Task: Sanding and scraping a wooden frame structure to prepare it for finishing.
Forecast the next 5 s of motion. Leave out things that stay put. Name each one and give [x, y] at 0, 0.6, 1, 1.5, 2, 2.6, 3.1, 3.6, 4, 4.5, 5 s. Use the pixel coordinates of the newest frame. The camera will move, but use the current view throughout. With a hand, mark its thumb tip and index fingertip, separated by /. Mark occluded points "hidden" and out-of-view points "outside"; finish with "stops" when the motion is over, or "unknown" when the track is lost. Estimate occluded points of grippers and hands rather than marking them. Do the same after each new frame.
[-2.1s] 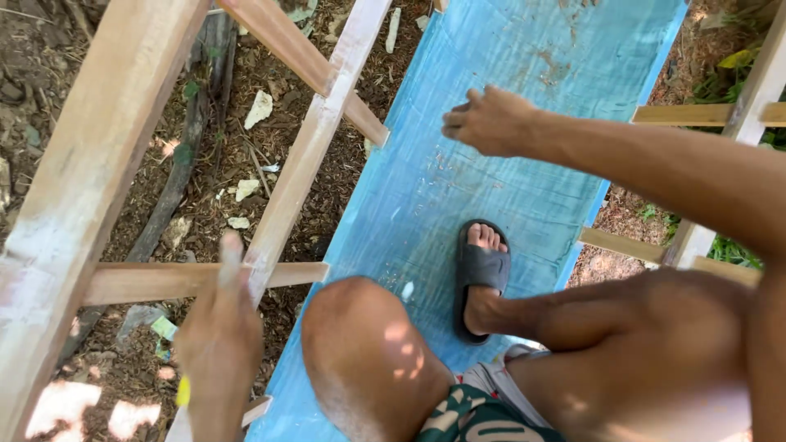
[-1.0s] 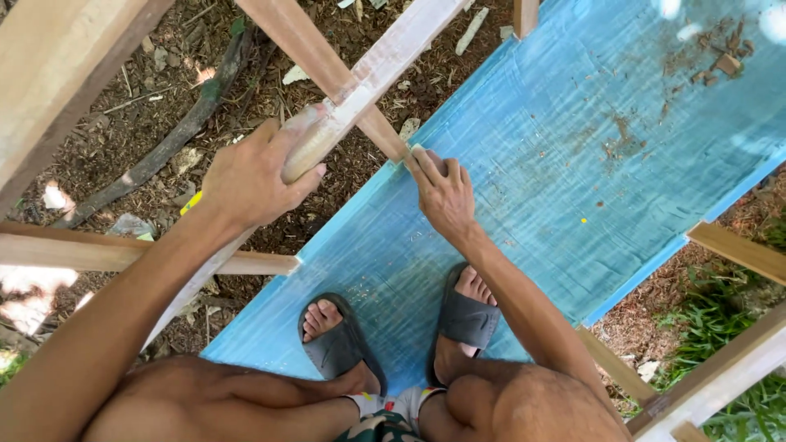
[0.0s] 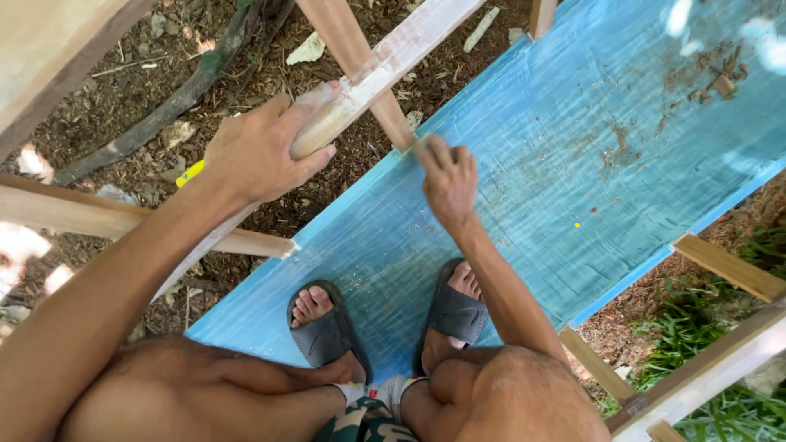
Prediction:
folded piece of sandpaper: [427, 151] [403, 166] [422, 154] [415, 166] [412, 165] [411, 177] [436, 144] [443, 140] [477, 109] [450, 120] [429, 134]
right hand: [431, 165]/[412, 154] [421, 175]/[395, 168] [429, 162]/[411, 156] [424, 170]/[402, 162] [421, 172]/[400, 162] [427, 182]/[404, 173] [439, 153]/[421, 143] [450, 147]/[430, 136] [480, 127]/[456, 108] [470, 137]/[438, 111] [461, 148]/[428, 130]

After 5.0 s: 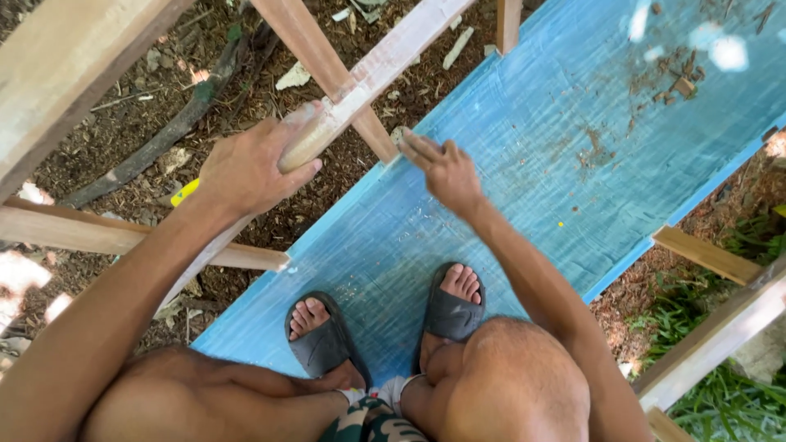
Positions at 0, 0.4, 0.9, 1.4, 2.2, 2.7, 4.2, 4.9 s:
folded piece of sandpaper: [413, 144] [454, 115] [444, 127] [430, 136] [417, 146] [441, 150] [427, 144] [427, 143]
yellow-handled scraper tool: [184, 193] [185, 193] [190, 195] [194, 188] [199, 198] [206, 192] [213, 175] [211, 176]
left hand: [315, 168]/[310, 113] [316, 170]/[311, 117] [324, 169]/[313, 124] stops
right hand: [444, 155]/[411, 140] [457, 146]/[438, 132] [460, 147]/[430, 126] [445, 152]/[416, 133] [434, 166]/[401, 141] [452, 163]/[426, 148] [446, 157]/[411, 133] [451, 164]/[412, 139]

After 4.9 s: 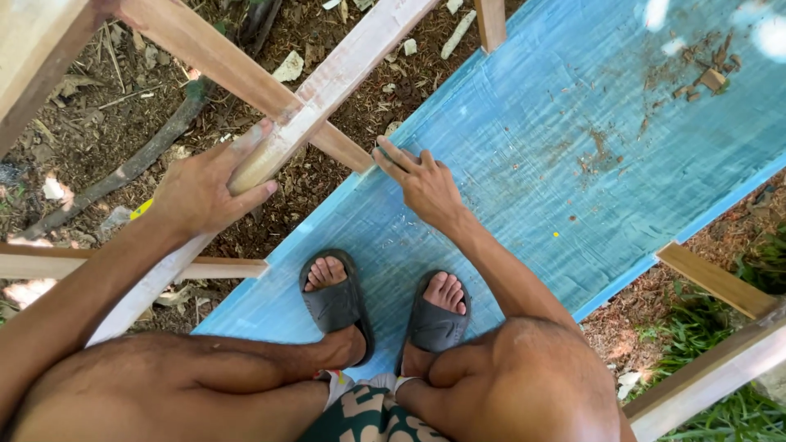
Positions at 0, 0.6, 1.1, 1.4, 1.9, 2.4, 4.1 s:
folded piece of sandpaper: [393, 156] [475, 85] [463, 85] [461, 85] [450, 97] [440, 109] [461, 91]
right hand: [420, 178]/[377, 152] [477, 89]/[463, 72] [475, 105]/[449, 75] [477, 111]/[453, 71] [466, 132]/[438, 86] [458, 131]/[436, 88] [471, 103]/[469, 68]

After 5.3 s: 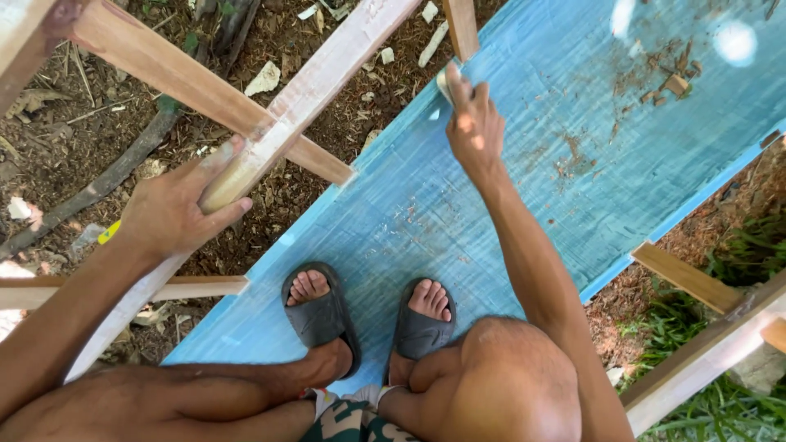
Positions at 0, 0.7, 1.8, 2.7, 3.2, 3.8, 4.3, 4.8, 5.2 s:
folded piece of sandpaper: [452, 85] [420, 114] [397, 143] [392, 156] [408, 133] [425, 99] [427, 102] [393, 141] [373, 172]
yellow-handled scraper tool: [109, 232] [111, 234] [104, 240] [105, 238] [107, 237] [97, 242] stops
left hand: [247, 205]/[234, 136] [249, 201]/[236, 134] [248, 207]/[236, 151] [244, 207]/[233, 148] [245, 209]/[236, 148] [244, 207]/[233, 158] [242, 206]/[232, 155] stops
right hand: [469, 105]/[454, 65] [435, 129]/[421, 95] [417, 152]/[404, 121] [421, 163]/[394, 140] [422, 162]/[394, 132] [438, 118]/[428, 80] [413, 118]/[413, 101] [383, 155]/[391, 145] [372, 172]/[376, 157]

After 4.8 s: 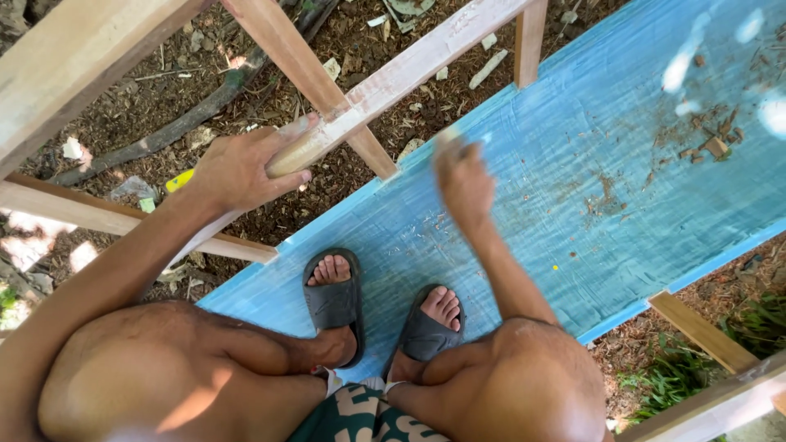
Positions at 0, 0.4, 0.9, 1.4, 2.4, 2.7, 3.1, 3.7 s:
folded piece of sandpaper: [448, 144] [422, 169] [449, 149] [461, 145] [513, 98] [510, 102] [492, 115] [466, 131]
left hand: [307, 175]/[308, 124] [308, 174]/[310, 122] [308, 178]/[307, 127] [309, 175]/[311, 120] [307, 176]/[307, 122] [310, 174]/[310, 117] [311, 173]/[315, 114] [315, 171]/[311, 106]
right hand: [436, 154]/[445, 147] [421, 169]/[427, 156] [442, 161]/[450, 151] [447, 155]/[452, 145] [490, 114]/[507, 97] [488, 118]/[503, 94] [479, 122]/[487, 104] [461, 137]/[467, 112]

